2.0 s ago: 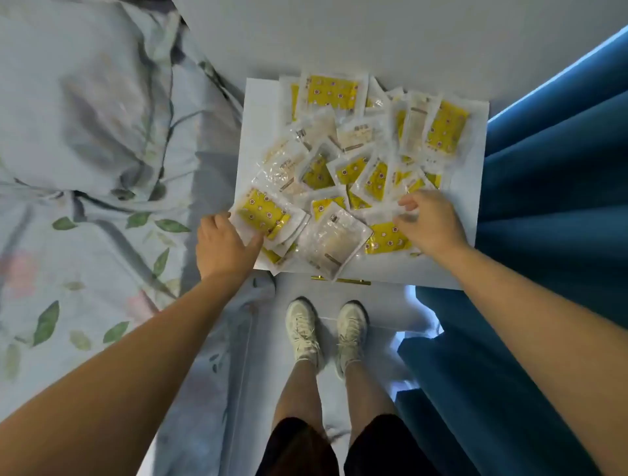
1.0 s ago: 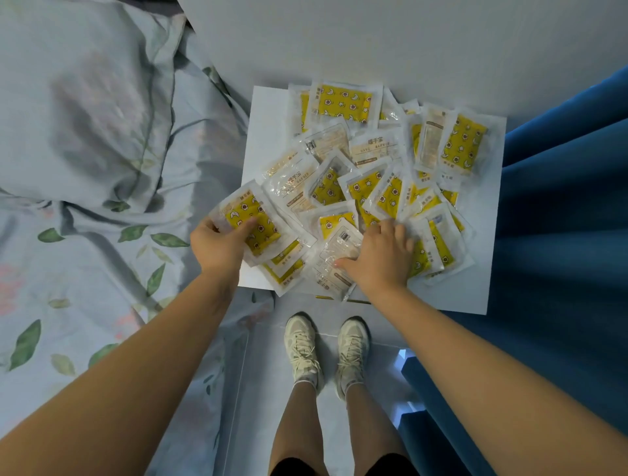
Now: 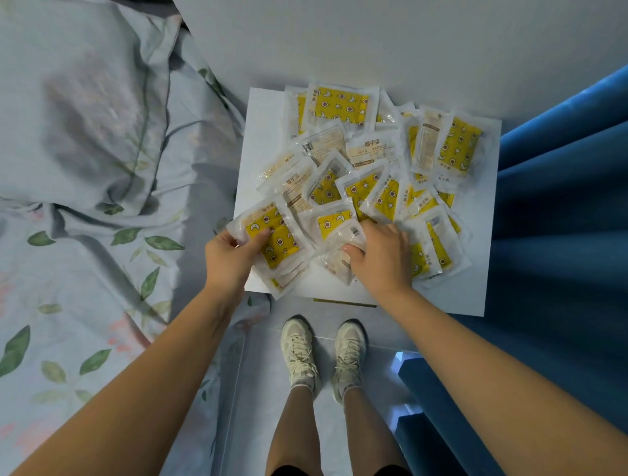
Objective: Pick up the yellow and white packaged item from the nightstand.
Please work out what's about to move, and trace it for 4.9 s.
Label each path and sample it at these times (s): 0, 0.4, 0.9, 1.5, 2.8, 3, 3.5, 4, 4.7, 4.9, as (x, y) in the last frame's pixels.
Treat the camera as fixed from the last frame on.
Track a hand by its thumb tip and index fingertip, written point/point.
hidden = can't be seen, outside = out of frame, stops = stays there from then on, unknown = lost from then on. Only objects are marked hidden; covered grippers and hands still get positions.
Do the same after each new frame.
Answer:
stack of yellow and white packets: (272, 238) (253, 237) (256, 249) (259, 249) hidden hidden hidden hidden hidden hidden
stack of packets with white printed backs: (341, 250) (334, 235) (328, 244) (332, 237) hidden hidden hidden hidden hidden hidden
left hand: (266, 231)/(264, 228) (241, 234)/(243, 224) (246, 244)/(244, 236) (255, 251)/(244, 240) unknown
right hand: (345, 241)/(358, 225) (327, 248)/(350, 226) (330, 253)/(337, 220) (321, 252)/(352, 195) unknown

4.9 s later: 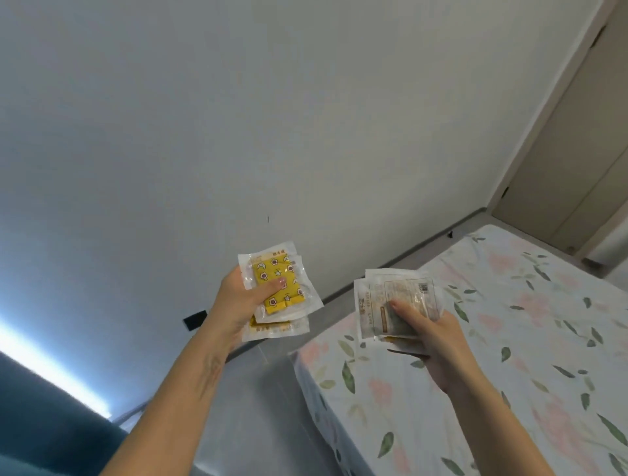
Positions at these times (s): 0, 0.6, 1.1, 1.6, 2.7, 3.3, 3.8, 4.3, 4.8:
stack of yellow and white packets: (279, 289) (287, 184) (332, 162) (416, 139) (513, 113) (555, 108) (610, 108) outside outside
stack of packets with white printed backs: (396, 307) (342, 200) (372, 177) (451, 152) (543, 117) (586, 113) outside outside outside
left hand: (284, 280)/(276, 267) (292, 180)/(289, 172) (335, 158)/(336, 154) (421, 135)/(420, 133) (517, 110)/(516, 110) (559, 106)/(560, 105) (614, 106)/(616, 106) outside outside
right hand: (392, 303)/(388, 300) (338, 196)/(341, 196) (370, 174)/(372, 174) (448, 149)/(451, 152) (541, 114)/(543, 117) (585, 110)/(586, 112) outside outside outside

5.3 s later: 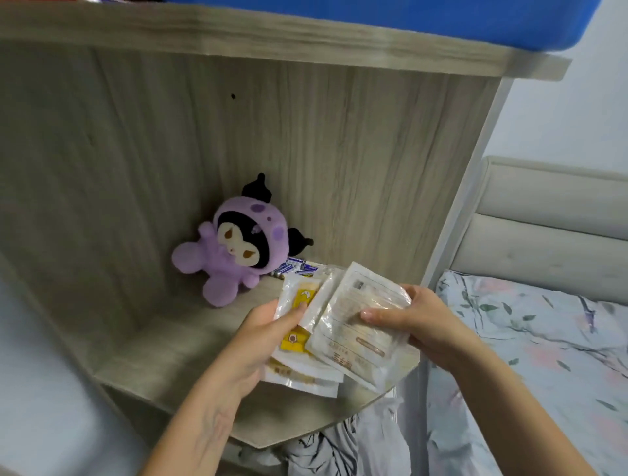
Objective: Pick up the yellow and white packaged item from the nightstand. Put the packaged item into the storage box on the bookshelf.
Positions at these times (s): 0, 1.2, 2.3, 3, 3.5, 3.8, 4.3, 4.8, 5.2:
stack of yellow and white packets: (302, 334) (299, 306) hidden hidden hidden hidden hidden hidden hidden
stack of packets with white printed backs: (359, 324) (346, 297) (337, 307) (333, 306) (338, 300) (330, 344) (326, 352) (330, 347) (330, 347)
left hand: (305, 305)/(315, 303) (316, 271)/(315, 275) (330, 279)/(340, 283) (316, 269)/(304, 251) (289, 284)/(296, 272) (293, 310)/(289, 335) (289, 308)/(292, 329) (299, 276)/(300, 273) outside
right hand: (362, 323)/(362, 304) (365, 286)/(359, 281) (356, 266)/(345, 273) (336, 281)/(339, 301) (340, 281)/(339, 288) (318, 324)/(339, 325) (311, 335)/(311, 345) (396, 300)/(388, 294) outside

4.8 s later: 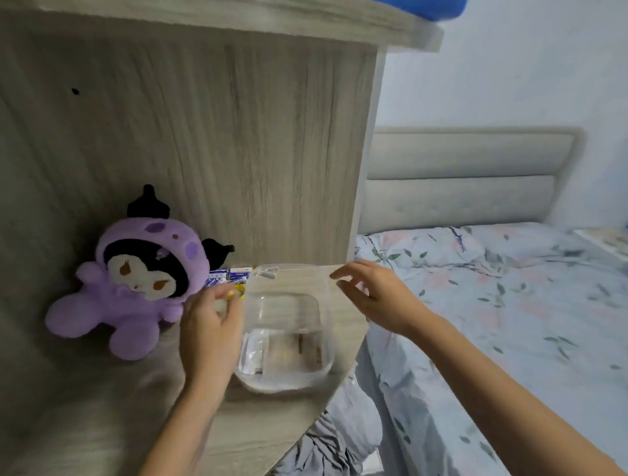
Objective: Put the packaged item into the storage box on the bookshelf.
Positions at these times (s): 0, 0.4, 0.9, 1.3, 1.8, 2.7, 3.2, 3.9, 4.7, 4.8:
left hand: (234, 291)/(233, 286) (509, 386)/(501, 377) unknown
right hand: (338, 281)/(328, 277) outside unknown

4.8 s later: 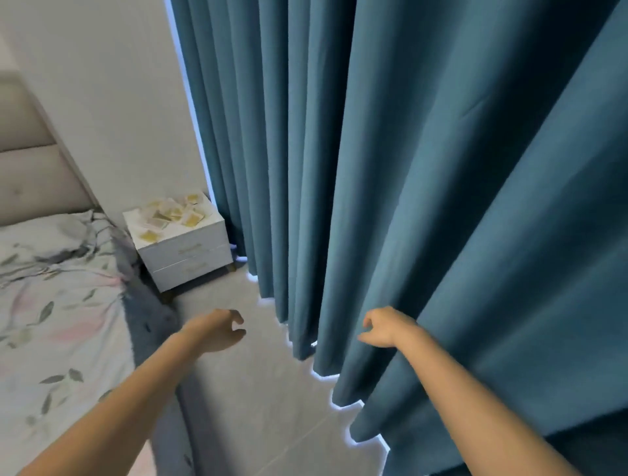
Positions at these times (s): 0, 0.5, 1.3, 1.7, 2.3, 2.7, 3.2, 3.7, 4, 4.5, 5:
yellow and white packet: (193, 220) (193, 220) (193, 220) (193, 220) (193, 220) (190, 223) (186, 222) (165, 216) (151, 236) (151, 232) (154, 222)
yellow and white packet: (149, 237) (149, 237) (149, 237) (149, 237) (149, 237) (149, 237) (149, 237) (149, 237) (149, 237) (142, 231) (146, 220)
left hand: (244, 328)/(243, 318) (181, 253)/(178, 255) (145, 195)/(144, 199) (148, 192)/(148, 197) (167, 217)/(167, 222) (170, 224)/(171, 227) (179, 222)/(177, 227) (163, 212)/(165, 217) (150, 233)/(147, 240) (151, 230)/(151, 232) (154, 220)/(153, 222)
right hand: (362, 336)/(368, 332) (273, 234)/(277, 234) (204, 180)/(207, 182) (192, 184)/(191, 187) (190, 215)/(182, 211) (196, 224)/(190, 219) (185, 219)/(179, 220) (168, 213)/(166, 212) (190, 210)/(195, 205) (195, 217)/(202, 211) (194, 216)/(198, 212)

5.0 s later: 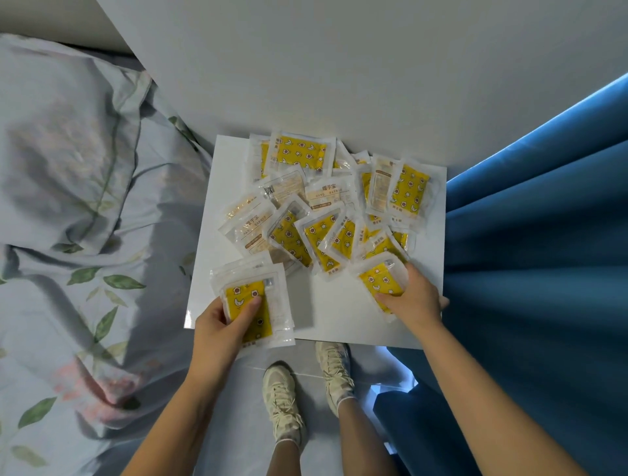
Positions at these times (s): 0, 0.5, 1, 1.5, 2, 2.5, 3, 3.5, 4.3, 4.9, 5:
yellow and white packet: (255, 309) (274, 309) (276, 301) (160, 347) hidden hidden hidden hidden hidden hidden hidden
yellow and white packet: (240, 272) (260, 272) (263, 263) hidden hidden hidden hidden hidden hidden hidden hidden
small bunch of yellow and white packets: (382, 282) (378, 269) (378, 270) (403, 306) hidden hidden hidden hidden hidden hidden hidden
left hand: (257, 299)/(256, 294) (275, 299)/(275, 295) (273, 289)/(274, 284) (168, 309)/(169, 287) unknown
right hand: (376, 288)/(393, 274) (374, 283)/(392, 263) (370, 284)/(383, 267) (402, 354)/(390, 286) unknown

